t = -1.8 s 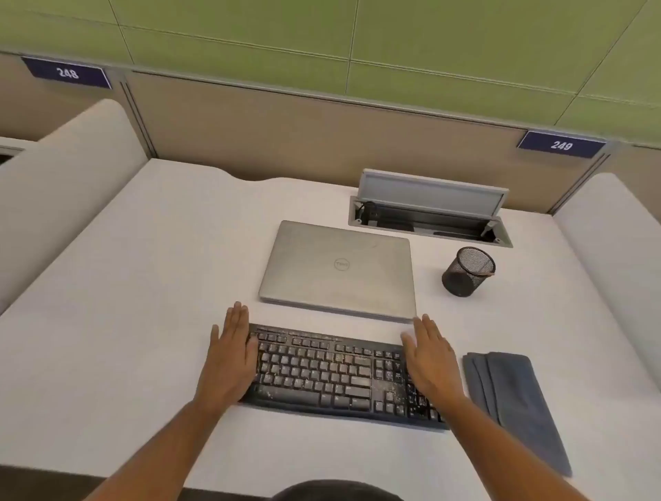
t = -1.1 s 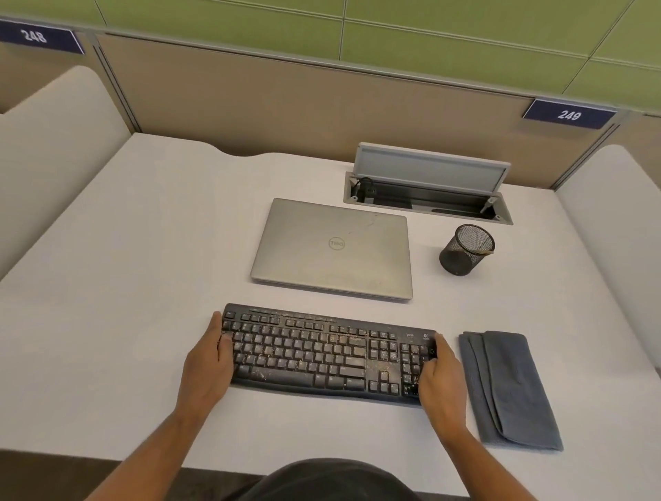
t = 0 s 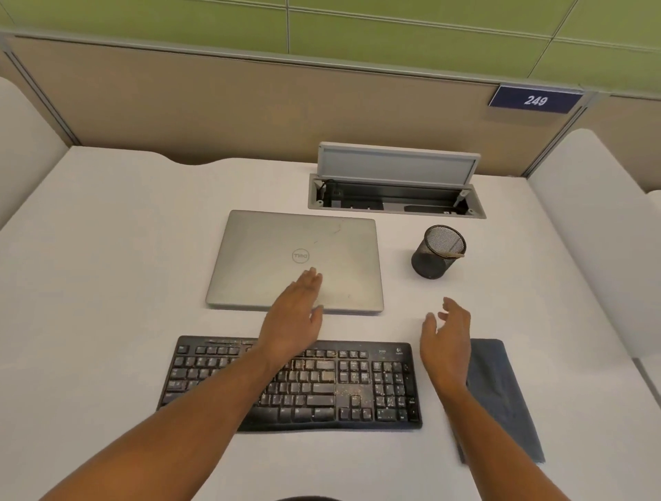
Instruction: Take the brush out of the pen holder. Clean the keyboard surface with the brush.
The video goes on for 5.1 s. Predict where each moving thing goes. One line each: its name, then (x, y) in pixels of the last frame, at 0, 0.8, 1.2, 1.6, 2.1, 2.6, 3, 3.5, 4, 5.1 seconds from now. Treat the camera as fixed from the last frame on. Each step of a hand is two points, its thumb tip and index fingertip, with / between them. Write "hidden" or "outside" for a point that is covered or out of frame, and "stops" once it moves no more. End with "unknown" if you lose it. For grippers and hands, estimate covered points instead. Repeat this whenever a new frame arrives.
small wooden-handled brush: (448, 255) (448, 255) (450, 253) (454, 250) (475, 234) (434, 265) (321, 311) (220, 345) (163, 324) (148, 335)
left hand: (320, 301)/(317, 269) (439, 262)/(432, 216) (446, 256)/(437, 220) (446, 256)/(438, 221) (443, 255)/(441, 216) (380, 268)/(377, 231) (260, 315)/(258, 280) (151, 356)/(160, 327) (145, 364)/(163, 335) (151, 367)/(158, 333)
right hand: (434, 314)/(446, 299) (454, 267)/(454, 242) (460, 263)/(450, 250) (459, 254)/(451, 248) (485, 240)/(481, 232) (446, 274)/(453, 261) (334, 311)/(332, 304) (225, 331)/(228, 335) (159, 321)/(170, 316) (134, 340)/(155, 334)

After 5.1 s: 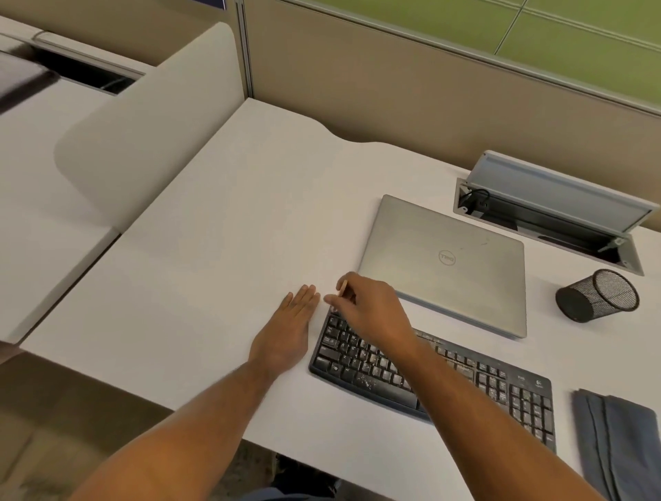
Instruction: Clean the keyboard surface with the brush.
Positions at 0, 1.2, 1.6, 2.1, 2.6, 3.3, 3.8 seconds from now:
small wooden-handled brush: (340, 293) (321, 343) (322, 371) (361, 346) (357, 294) (361, 293) (356, 302)
right hand: (326, 293)/(338, 293) (306, 349)/(318, 351) (316, 370)/(321, 370) (360, 332)/(369, 346) (367, 280)/(362, 290) (361, 284)/(360, 292) (354, 291)/(356, 300)

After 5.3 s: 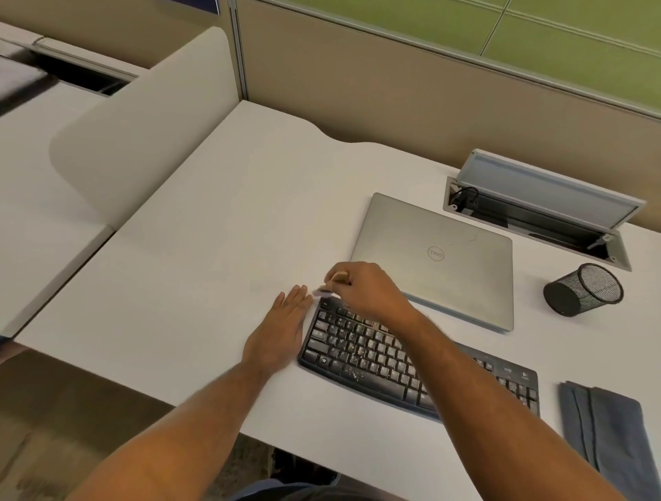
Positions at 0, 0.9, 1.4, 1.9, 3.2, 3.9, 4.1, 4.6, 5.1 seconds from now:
small wooden-handled brush: (328, 286) (338, 297) (333, 304) (340, 308) (345, 296) (341, 314) (340, 318) (321, 320) (326, 322)
left hand: (300, 315)/(308, 294) (301, 315)/(307, 296) (301, 315)/(307, 298) (306, 318)/(313, 303) (307, 321)/(306, 293) (308, 321)/(308, 293) (308, 321)/(308, 292) (292, 319)/(303, 290) (286, 320)/(304, 290)
right hand: (330, 282)/(327, 285) (344, 291)/(340, 300) (332, 298)/(333, 300) (335, 300)/(334, 314) (344, 287)/(345, 305) (332, 304)/(340, 319) (331, 304)/(338, 319) (316, 317)/(322, 327) (327, 314)/(333, 327)

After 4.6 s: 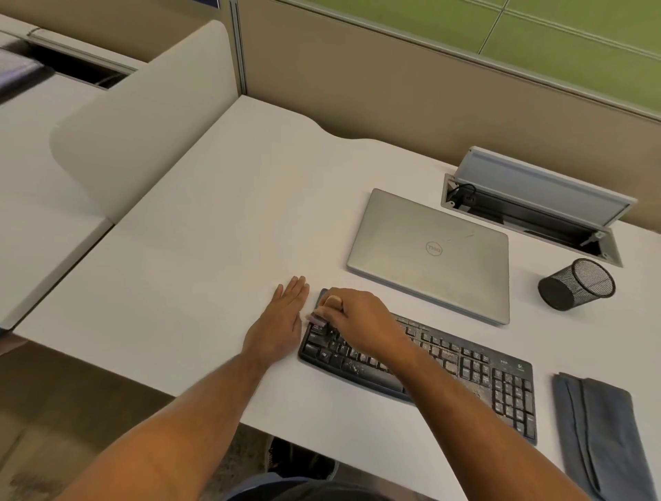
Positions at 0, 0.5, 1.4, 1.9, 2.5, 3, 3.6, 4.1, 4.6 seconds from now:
small wooden-handled brush: (323, 311) (329, 312) (341, 315) (328, 315) (318, 320) (336, 319) (322, 320) (323, 330) (338, 333)
left hand: (293, 311)/(304, 283) (288, 312)/(305, 282) (310, 310)/(309, 282) (300, 303)/(304, 280) (296, 308)/(302, 280) (303, 304)/(307, 283) (293, 303)/(304, 278) (301, 303)/(307, 282) (312, 310)/(309, 283)
right hand: (319, 307)/(325, 317) (330, 305)/(336, 318) (332, 307)/(338, 318) (324, 308)/(334, 323) (315, 317)/(321, 330) (337, 308)/(346, 327) (332, 309)/(324, 330) (324, 322)/(335, 337) (341, 323)/(338, 337)

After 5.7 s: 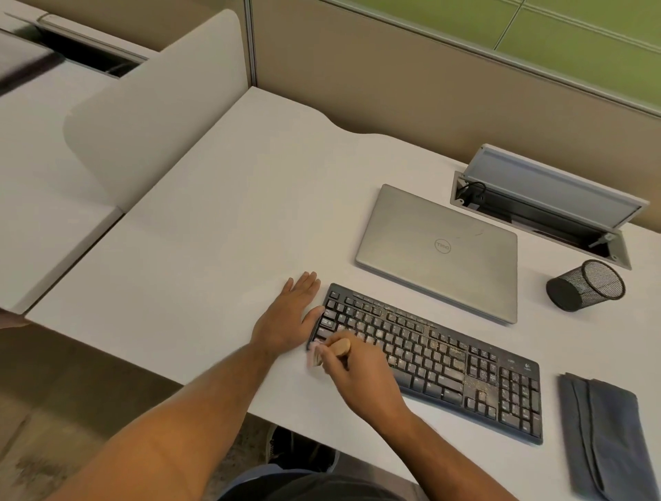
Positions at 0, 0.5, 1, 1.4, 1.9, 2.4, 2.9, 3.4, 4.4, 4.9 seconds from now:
small wooden-handled brush: (328, 351) (323, 340) (341, 271) (337, 270) (335, 274) (327, 297) (314, 352) (313, 371) (348, 345) (348, 333)
left hand: (319, 305)/(316, 277) (311, 298)/(315, 275) (304, 296)/(314, 273) (306, 296)/(313, 274) (305, 295)/(312, 273) (304, 297)/(313, 274) (314, 302)/(320, 285) (322, 308)/(327, 288) (320, 306)/(326, 288) (312, 299)/(320, 285)
right hand: (322, 345)/(324, 353) (310, 336)/(317, 339) (331, 261)/(343, 268) (327, 261)/(338, 268) (323, 267)/(334, 272) (313, 291)/(328, 296) (299, 358)/(308, 346) (310, 379)/(305, 363) (348, 333)/(349, 353) (343, 323)/(354, 337)

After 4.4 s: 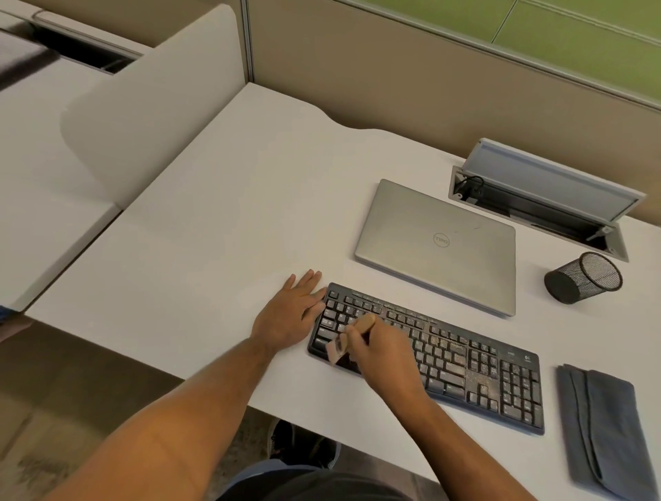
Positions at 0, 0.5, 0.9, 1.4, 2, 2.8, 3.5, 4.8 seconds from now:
small wooden-handled brush: (348, 339) (349, 327) (350, 318) (340, 296) (347, 290) (352, 290) (348, 302) (340, 343)
right hand: (349, 326)/(349, 346) (344, 316)/(354, 330) (348, 306)/(358, 320) (339, 290)/(342, 302) (345, 281)/(348, 291) (346, 278)/(354, 289) (338, 290)/(349, 301) (328, 336)/(337, 346)

